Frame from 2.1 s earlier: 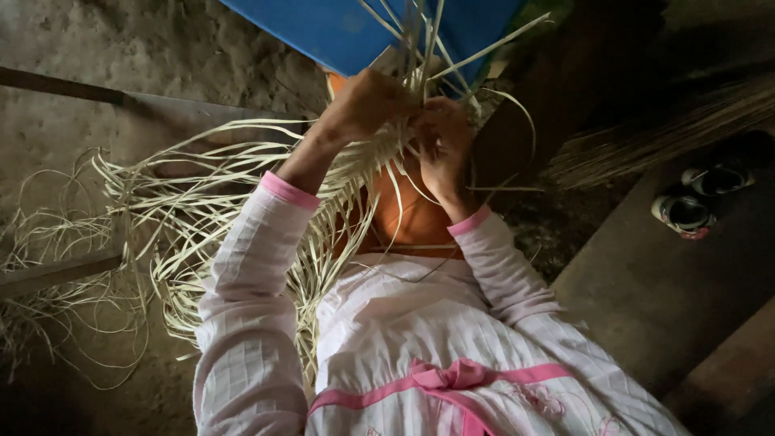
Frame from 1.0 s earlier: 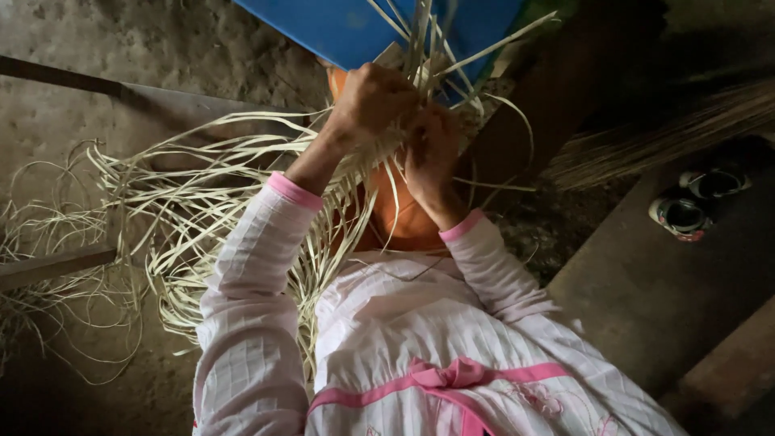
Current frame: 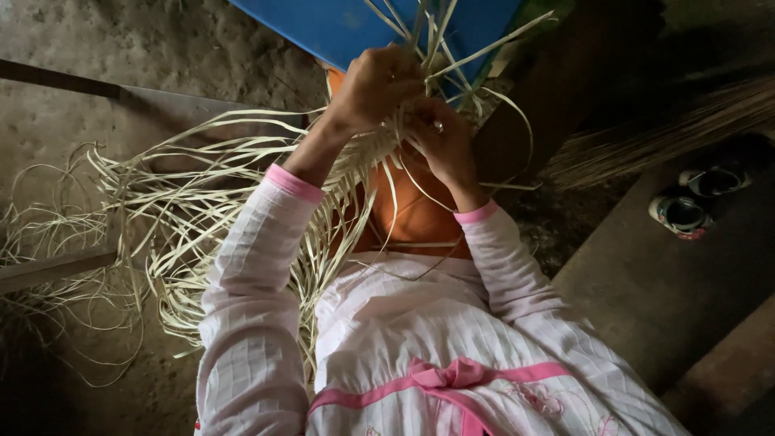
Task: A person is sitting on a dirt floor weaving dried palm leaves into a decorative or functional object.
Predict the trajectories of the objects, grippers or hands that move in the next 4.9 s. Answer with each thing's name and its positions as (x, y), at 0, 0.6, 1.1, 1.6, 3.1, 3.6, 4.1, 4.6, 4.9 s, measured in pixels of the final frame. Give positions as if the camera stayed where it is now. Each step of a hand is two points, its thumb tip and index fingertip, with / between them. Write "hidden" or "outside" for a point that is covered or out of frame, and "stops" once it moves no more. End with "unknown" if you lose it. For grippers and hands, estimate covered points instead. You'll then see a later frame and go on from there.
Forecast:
partly woven palm leaf piece with loose strips: (340, 176) (342, 174) (339, 173) (332, 173) (311, 180) stops
left hand: (418, 88)/(415, 81) (425, 60)/(413, 83) (423, 77)/(429, 82) (419, 102)/(429, 98) (410, 124)/(412, 107) (405, 120)/(404, 98) (412, 116)/(412, 102) (410, 131)/(411, 118) (406, 139)/(410, 131)
right hand: (407, 123)/(405, 114) (406, 126)/(406, 112) (404, 126)/(406, 110) (413, 121)/(409, 110) (422, 92)/(419, 93) (414, 93)/(417, 94) (417, 86)/(411, 84) stops

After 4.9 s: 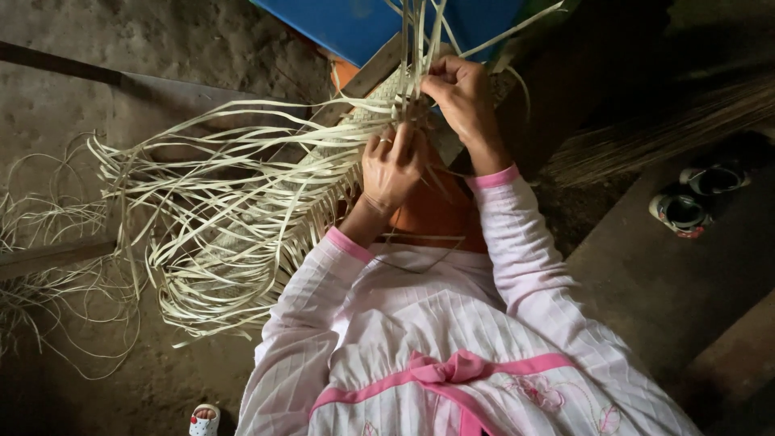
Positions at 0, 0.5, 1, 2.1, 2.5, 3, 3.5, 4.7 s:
left hand: (411, 137)/(415, 129) (415, 154)/(417, 143) (426, 97)/(422, 85) (417, 83)/(415, 89) (413, 86)/(411, 93) stops
right hand: (422, 81)/(420, 80) (424, 81)/(421, 83) (418, 99)/(420, 77) (430, 89)/(430, 81) (436, 68)/(436, 63) (424, 82)/(424, 74) (425, 73)/(427, 65) (422, 74)/(434, 56)

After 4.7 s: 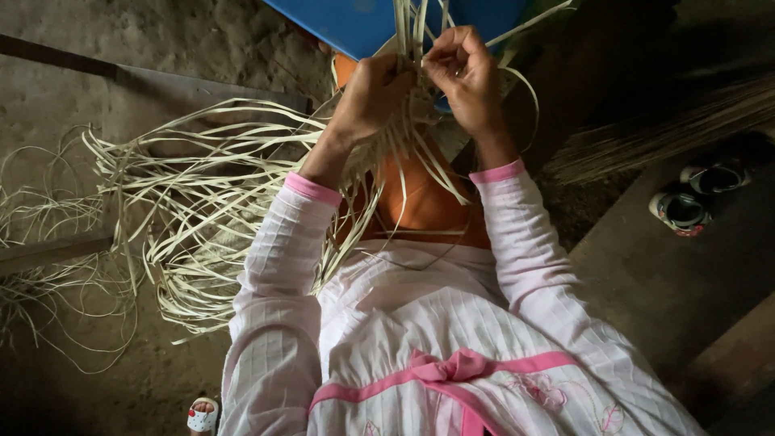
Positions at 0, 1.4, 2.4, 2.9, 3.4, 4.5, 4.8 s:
partly woven palm leaf piece with loose strips: (317, 176) (318, 176) (339, 169) (332, 173) stops
left hand: (411, 79)/(410, 87) (414, 76)/(413, 83) (449, 81)/(456, 66) (417, 58)/(425, 66) (433, 77)/(432, 85) (428, 57)/(433, 53) (433, 63)/(433, 54)
right hand: (422, 67)/(434, 49) (428, 80)/(434, 46) (419, 100)/(427, 78) (418, 106)/(429, 90) (411, 103)/(421, 83) (411, 104)/(420, 98) (412, 105)/(421, 99)

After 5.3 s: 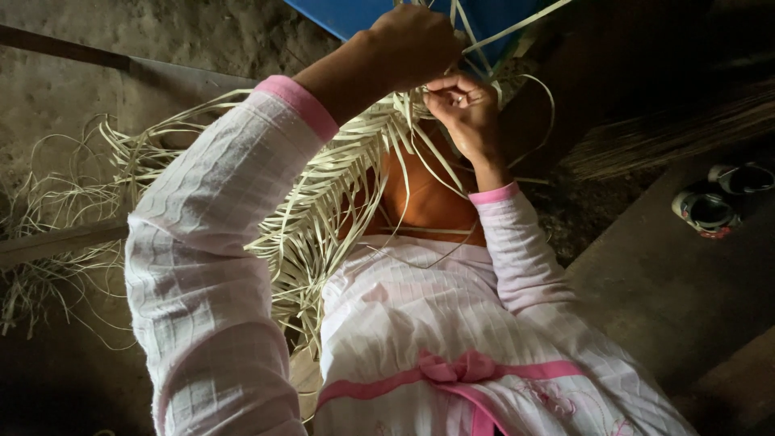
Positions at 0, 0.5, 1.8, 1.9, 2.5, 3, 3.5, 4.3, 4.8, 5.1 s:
left hand: (436, 55)/(437, 46) (439, 57)/(443, 47) (411, 62)/(421, 74) (412, 64)/(413, 71) (414, 71)/(413, 75) (409, 73)/(407, 81) (414, 75)/(412, 82) (414, 90)/(406, 96) (424, 91)/(416, 91) (424, 79)/(417, 79)
right hand: (424, 104)/(429, 91) (426, 104)/(431, 92) (420, 100)/(432, 93) (419, 100)/(432, 92) (421, 99)/(431, 88) (421, 99)/(429, 93) (429, 102)/(431, 88) (429, 134)/(433, 118) (462, 98)/(455, 99) (429, 103)/(424, 83)

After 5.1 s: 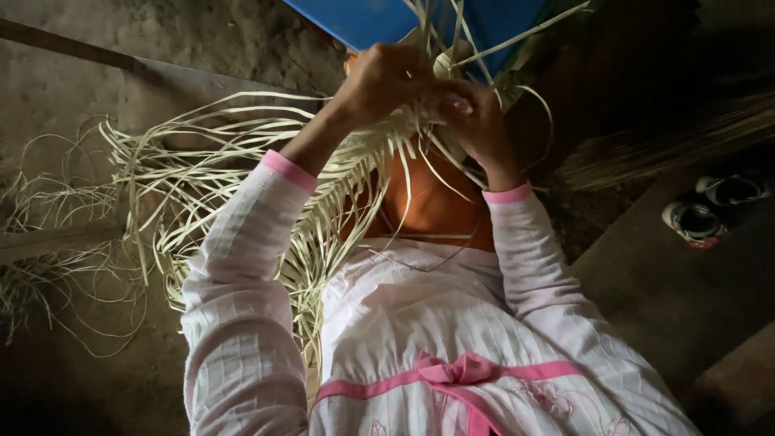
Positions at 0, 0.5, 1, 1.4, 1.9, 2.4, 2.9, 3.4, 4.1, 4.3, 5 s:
left hand: (429, 85)/(422, 85) (433, 83)/(421, 79) (424, 43)/(422, 43) (418, 5)/outside (427, 28)/(439, 31) (431, 57)/(426, 56) (439, 36)/(432, 24) (438, 25)/(439, 9) (416, 56)/(440, 56) (441, 64)/(446, 63) (429, 71)/(420, 77)
right hand: (434, 108)/(428, 88) (428, 106)/(424, 88) (421, 103)/(420, 96) (419, 106)/(429, 86) (419, 104)/(425, 83) (418, 107)/(426, 85) (435, 96)/(429, 84) (424, 101)/(423, 92) (426, 95)/(423, 88) (428, 92)/(422, 89) (427, 101)/(430, 87)

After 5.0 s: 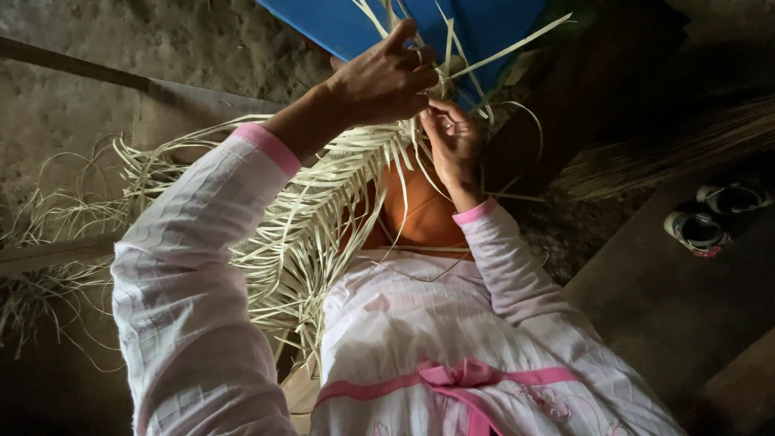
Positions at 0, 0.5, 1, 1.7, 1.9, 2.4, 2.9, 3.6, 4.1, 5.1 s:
left hand: (425, 89)/(416, 95) (417, 87)/(415, 88) (427, 92)/(437, 91) (412, 103)/(399, 114) (411, 103)/(399, 113) (294, 84)/(317, 80) (347, 91)/(352, 81) (418, 104)/(409, 107) (414, 99)/(409, 103) (417, 105)/(416, 111)
right hand: (423, 117)/(426, 104) (430, 110)/(427, 106) (427, 111)/(430, 104) (436, 111)/(431, 101) (436, 107)/(431, 100) (437, 106)/(433, 106) (435, 111)/(433, 106) (423, 110)/(426, 107) (425, 109)/(430, 104) (426, 127)/(422, 124)

